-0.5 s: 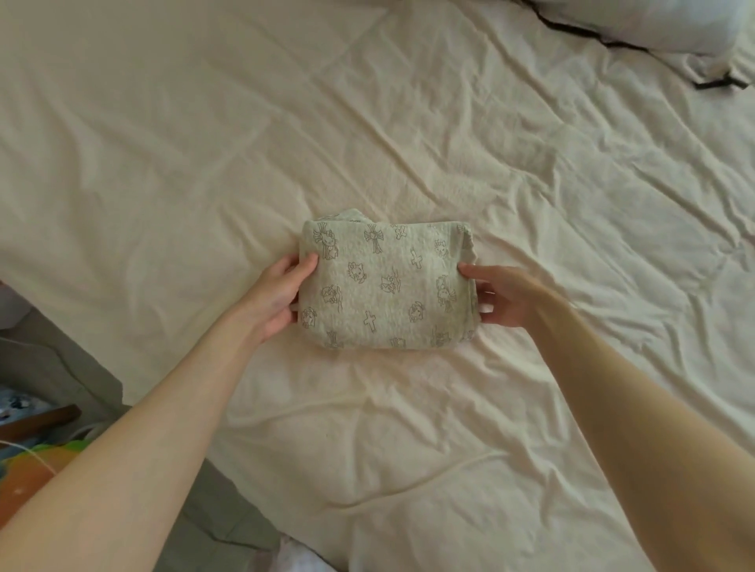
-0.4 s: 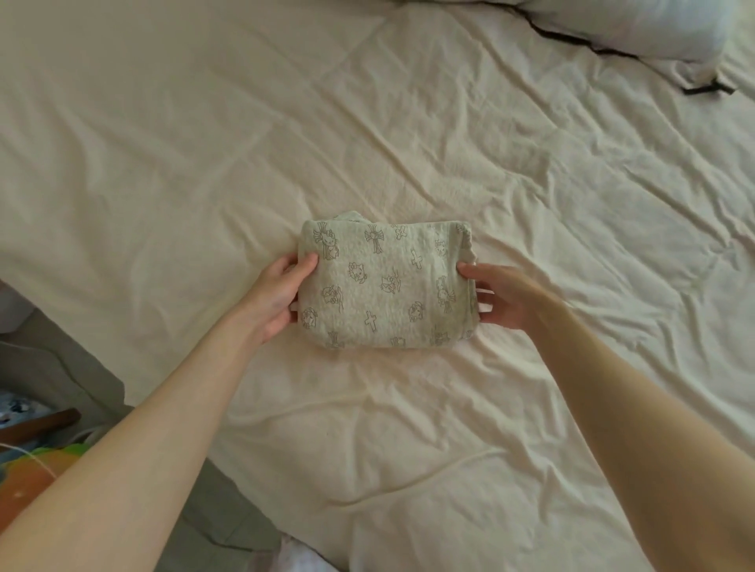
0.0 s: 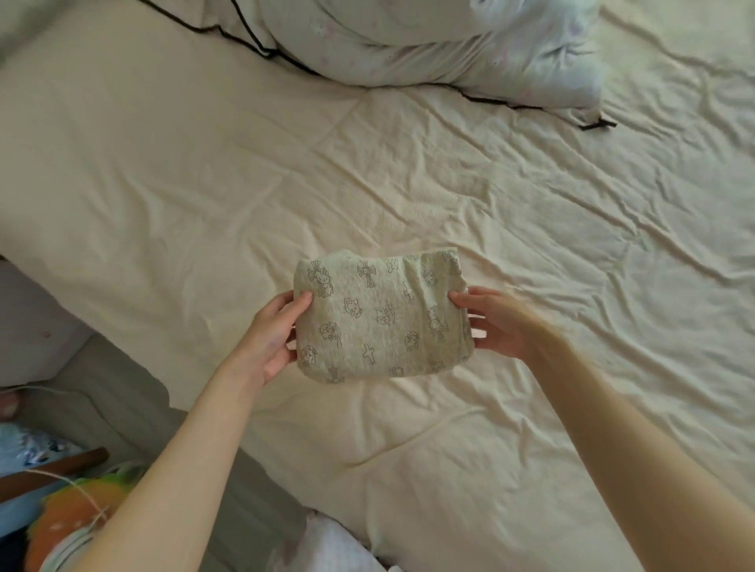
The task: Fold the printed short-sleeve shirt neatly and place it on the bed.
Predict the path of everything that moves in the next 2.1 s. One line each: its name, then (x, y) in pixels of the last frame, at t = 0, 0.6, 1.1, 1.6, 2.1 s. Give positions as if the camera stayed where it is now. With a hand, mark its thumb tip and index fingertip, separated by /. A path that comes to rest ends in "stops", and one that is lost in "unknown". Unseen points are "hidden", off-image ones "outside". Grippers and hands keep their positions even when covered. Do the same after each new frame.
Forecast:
folded beige printed shirt: (382, 316) outside outside outside outside
left hand: (310, 292)/(313, 291) outside/(460, 538) outside outside outside
right hand: (448, 299)/(442, 301) outside outside outside outside

